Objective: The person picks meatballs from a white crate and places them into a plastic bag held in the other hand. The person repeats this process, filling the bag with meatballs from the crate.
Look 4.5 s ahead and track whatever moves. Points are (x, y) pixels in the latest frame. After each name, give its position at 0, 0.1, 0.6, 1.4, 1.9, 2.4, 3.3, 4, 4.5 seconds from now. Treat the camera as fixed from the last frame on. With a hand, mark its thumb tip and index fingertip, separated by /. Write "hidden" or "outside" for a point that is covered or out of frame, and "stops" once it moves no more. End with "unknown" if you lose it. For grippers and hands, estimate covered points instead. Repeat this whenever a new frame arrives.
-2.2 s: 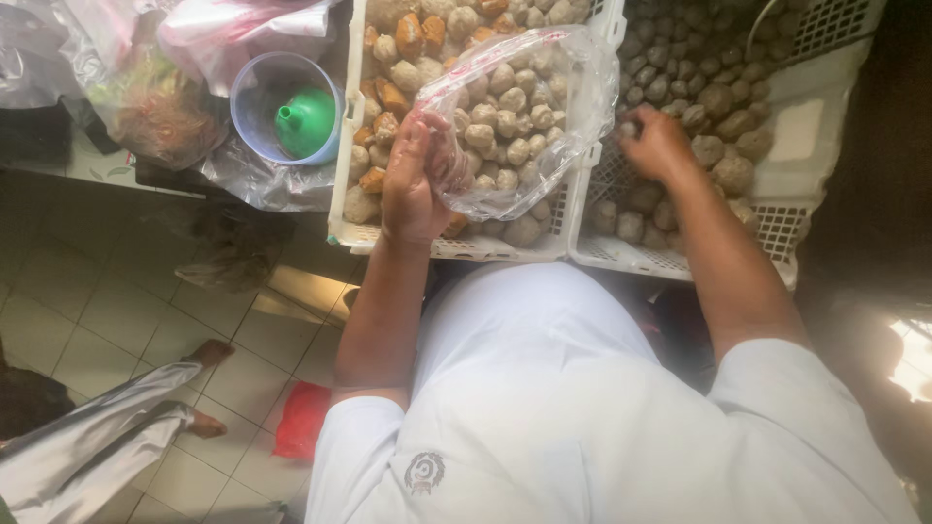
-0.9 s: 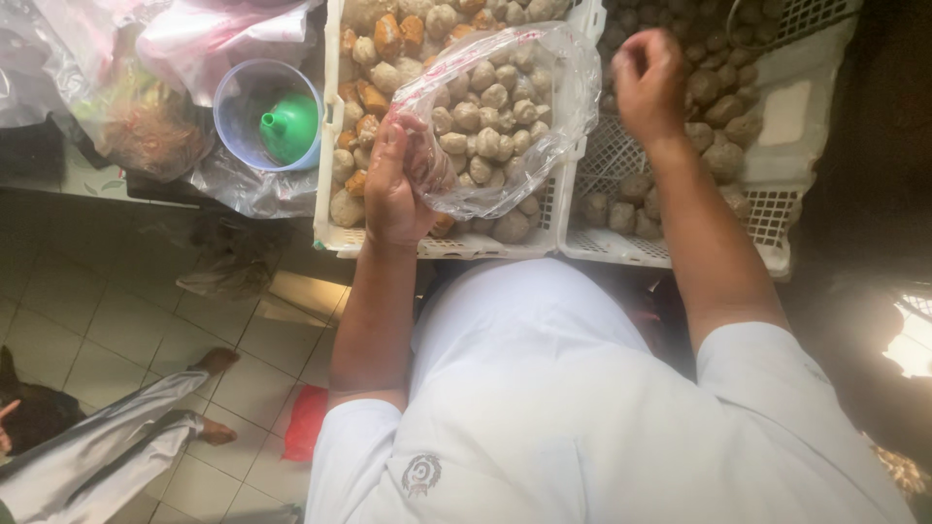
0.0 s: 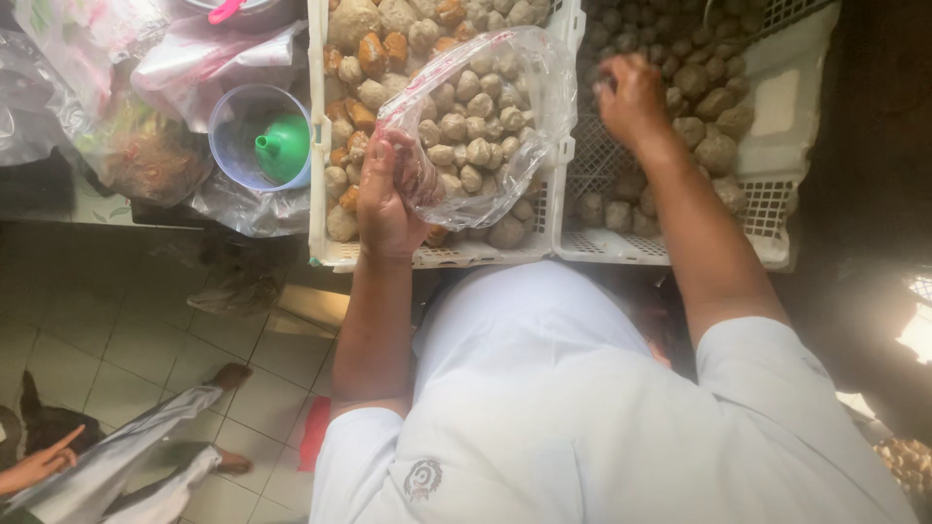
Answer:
left hand: (379, 145)/(404, 142) (385, 146)/(405, 143) (407, 150)/(423, 142) (398, 159)/(414, 152) (396, 160)/(415, 148) (392, 159)/(414, 153) (390, 160)/(412, 154) (392, 160)/(417, 149) (392, 157)/(420, 152)
right hand: (599, 88)/(602, 74) (601, 111)/(599, 97) (607, 90)/(614, 76) (616, 112)/(614, 105) (598, 79)/(597, 53) (621, 116)/(618, 99) (620, 85)/(625, 72) (657, 108)/(658, 103) (547, 139)/(545, 107)

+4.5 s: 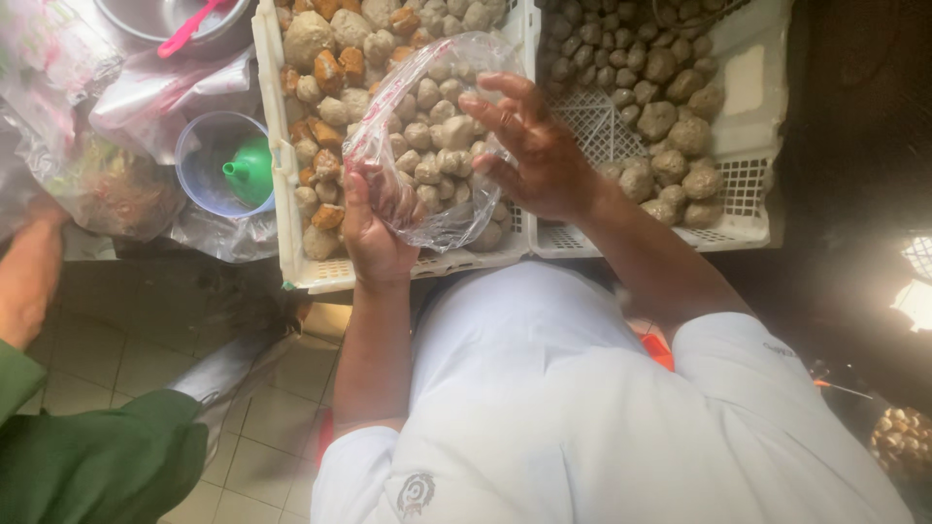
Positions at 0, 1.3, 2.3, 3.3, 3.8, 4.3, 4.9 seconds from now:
left hand: (345, 175)/(373, 167) (344, 183)/(369, 167) (344, 178)/(367, 147) (343, 179)/(368, 158) stops
right hand: (498, 142)/(493, 110) (595, 100)/(601, 81) (561, 77)/(552, 63) (598, 94)/(598, 78) (559, 83)/(555, 72) (569, 103)/(570, 81) (517, 114)/(520, 99)

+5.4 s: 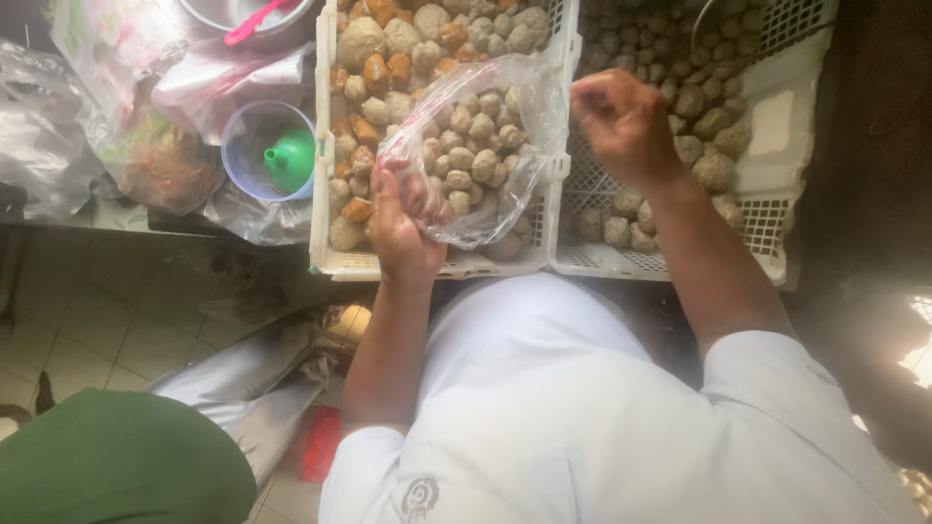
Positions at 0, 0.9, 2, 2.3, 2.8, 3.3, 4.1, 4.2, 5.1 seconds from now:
right hand: (573, 100)/(573, 92) (579, 117)/(579, 90) (550, 135)/(556, 106) (597, 93)/(602, 76) (575, 109)/(577, 96) (597, 98)/(597, 74) (600, 104)/(594, 85) (606, 114)/(595, 102) (624, 104)/(621, 89)

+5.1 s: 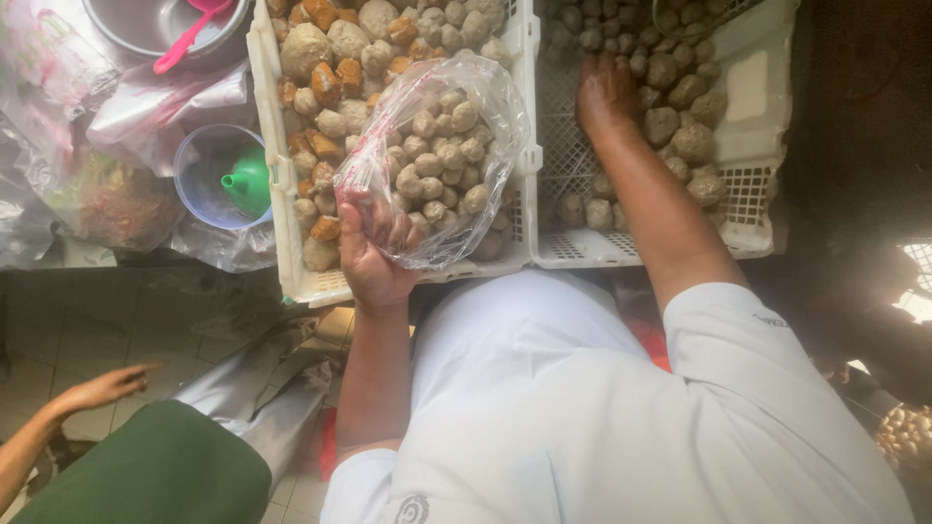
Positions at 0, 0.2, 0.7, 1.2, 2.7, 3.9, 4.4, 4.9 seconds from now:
right hand: (593, 81)/(588, 65) (590, 92)/(591, 79) (547, 83)/(546, 80) (599, 74)/(599, 70) (552, 50)/(547, 42) (570, 40)/(574, 23) (570, 68)/(560, 55) (582, 46)/(579, 28)

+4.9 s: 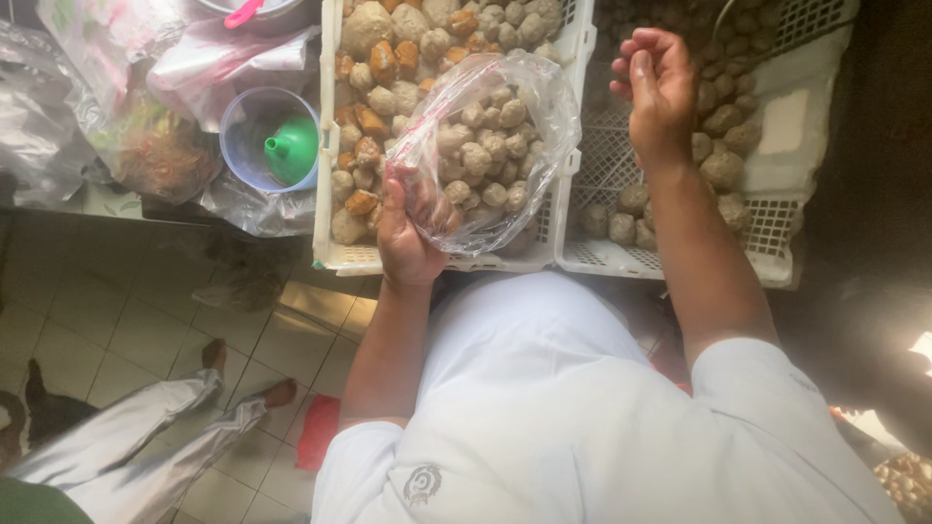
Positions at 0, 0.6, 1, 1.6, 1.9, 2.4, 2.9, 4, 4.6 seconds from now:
clear plastic bag: (485, 150) (484, 151) (482, 155) (486, 150) (484, 153) (478, 148) (481, 139) (511, 141) (508, 151)
left hand: (387, 179)/(408, 165) (381, 182)/(405, 161) (381, 185)/(412, 166) (383, 180)/(406, 165) (386, 182)/(412, 171) (378, 180)/(403, 169) (384, 152)/(410, 139) (419, 142)/(435, 159) (397, 172)/(418, 179)
right hand: (631, 54)/(629, 37) (621, 87)/(631, 75) (595, 86)/(605, 70) (629, 83)/(635, 71) (593, 107)/(593, 76) (639, 82)/(639, 71) (483, 139)/(470, 108) (578, 135)/(571, 110) (662, 71)/(669, 59)

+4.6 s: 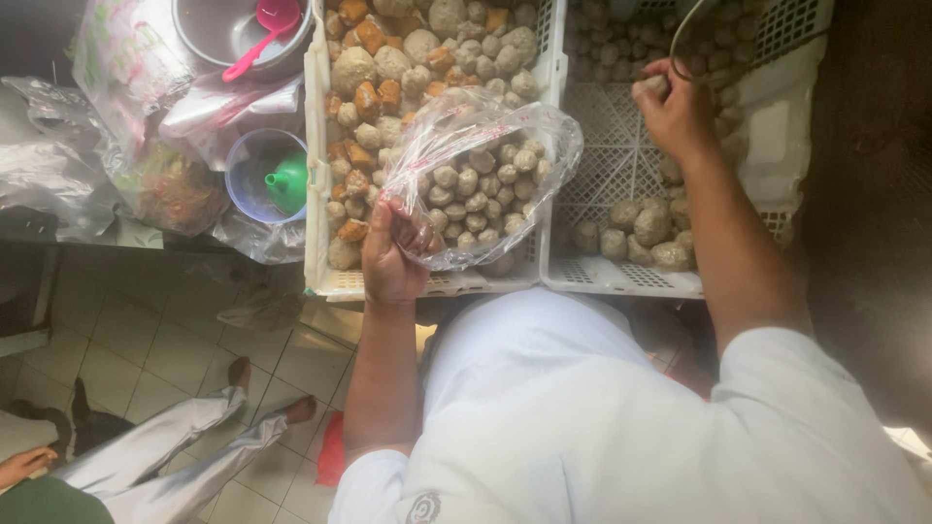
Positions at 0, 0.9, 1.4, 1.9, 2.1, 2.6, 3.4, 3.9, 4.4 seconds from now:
small grey meatball: hidden hidden hidden (618, 129) (509, 183) hidden hidden hidden hidden
right hand: (637, 91)/(643, 78) (631, 97)/(637, 76) (625, 93)/(637, 75) (602, 136)/(601, 123) (555, 172)/(544, 151) (629, 91)/(636, 80) (521, 163)/(521, 133) (586, 96)/(591, 91) (623, 103)/(623, 79)

